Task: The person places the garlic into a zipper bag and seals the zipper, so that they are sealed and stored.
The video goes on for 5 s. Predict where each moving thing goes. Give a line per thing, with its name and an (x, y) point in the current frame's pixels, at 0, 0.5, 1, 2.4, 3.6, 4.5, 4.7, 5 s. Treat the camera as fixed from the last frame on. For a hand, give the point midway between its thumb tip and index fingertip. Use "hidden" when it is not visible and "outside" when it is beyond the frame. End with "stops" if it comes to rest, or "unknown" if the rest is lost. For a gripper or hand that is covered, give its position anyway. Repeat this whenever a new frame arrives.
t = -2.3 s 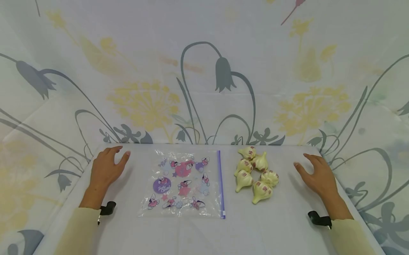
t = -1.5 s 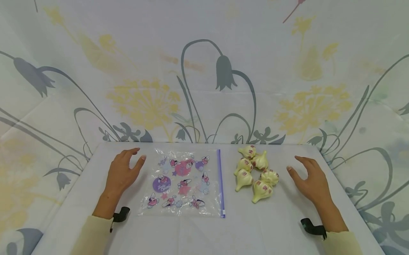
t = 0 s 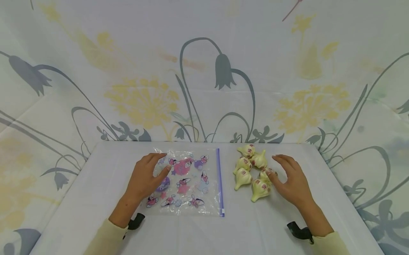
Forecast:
clear cartoon-printed zipper bag: (183, 181) (183, 181) (183, 181) (183, 181) (171, 184) stops
left hand: (170, 161) (180, 166) (196, 173) (202, 192) (193, 194) (200, 193) (207, 193) (210, 195)
right hand: (271, 165) (263, 169) (253, 174) (218, 191) (214, 179) stops

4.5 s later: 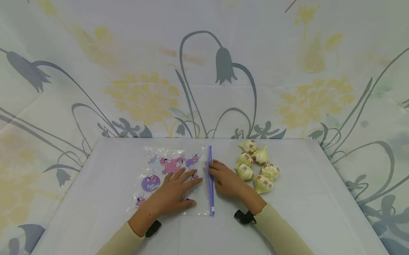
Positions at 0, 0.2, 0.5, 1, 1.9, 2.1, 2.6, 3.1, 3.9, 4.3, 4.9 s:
left hand: (201, 190) (208, 190) (211, 191) (211, 197) (210, 199) (210, 198) (213, 198) stops
right hand: (214, 174) (214, 174) (213, 175) (214, 175) (213, 174) (213, 174) (219, 170) (231, 161) (259, 145) (262, 148) (259, 153)

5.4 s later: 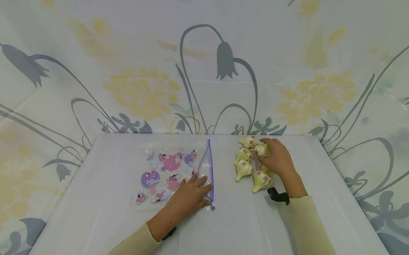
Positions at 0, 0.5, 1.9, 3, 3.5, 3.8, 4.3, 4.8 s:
garlic bulb: (262, 150) (263, 147) (226, 159) (206, 164) (202, 159) (198, 155) (195, 154) (190, 155)
right hand: (262, 148) (261, 144) (225, 158) (204, 164) (200, 159) (203, 155) (202, 158) (203, 158)

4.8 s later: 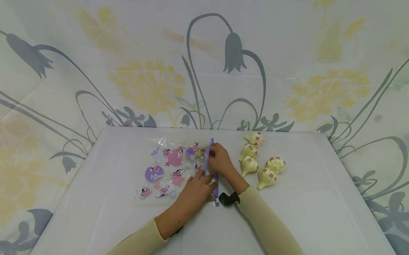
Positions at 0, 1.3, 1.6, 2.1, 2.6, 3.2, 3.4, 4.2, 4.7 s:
right hand: (208, 154) (230, 162) (250, 165) (277, 162) (277, 165) (277, 164) (277, 163) stops

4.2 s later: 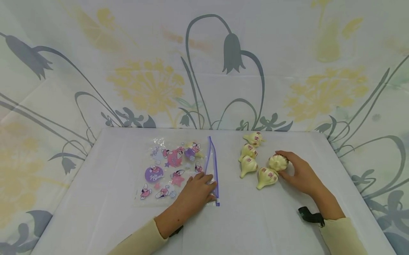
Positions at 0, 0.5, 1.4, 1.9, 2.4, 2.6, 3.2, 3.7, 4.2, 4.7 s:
garlic bulb: (278, 162) (278, 160) (255, 154) (236, 156) (221, 159) (219, 159) (214, 158) (212, 158) (209, 159) (206, 157)
right hand: (278, 162) (277, 160) (257, 154) (236, 156) (221, 158) (219, 158) (215, 158) (211, 156) (206, 158) (208, 152)

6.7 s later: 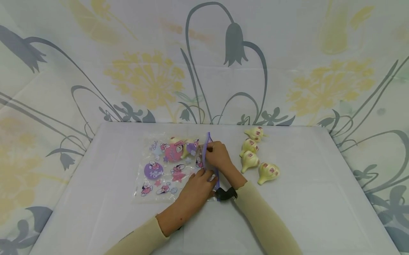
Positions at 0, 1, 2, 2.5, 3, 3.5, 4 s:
right hand: (209, 153) (223, 151) (265, 162) (270, 167) stops

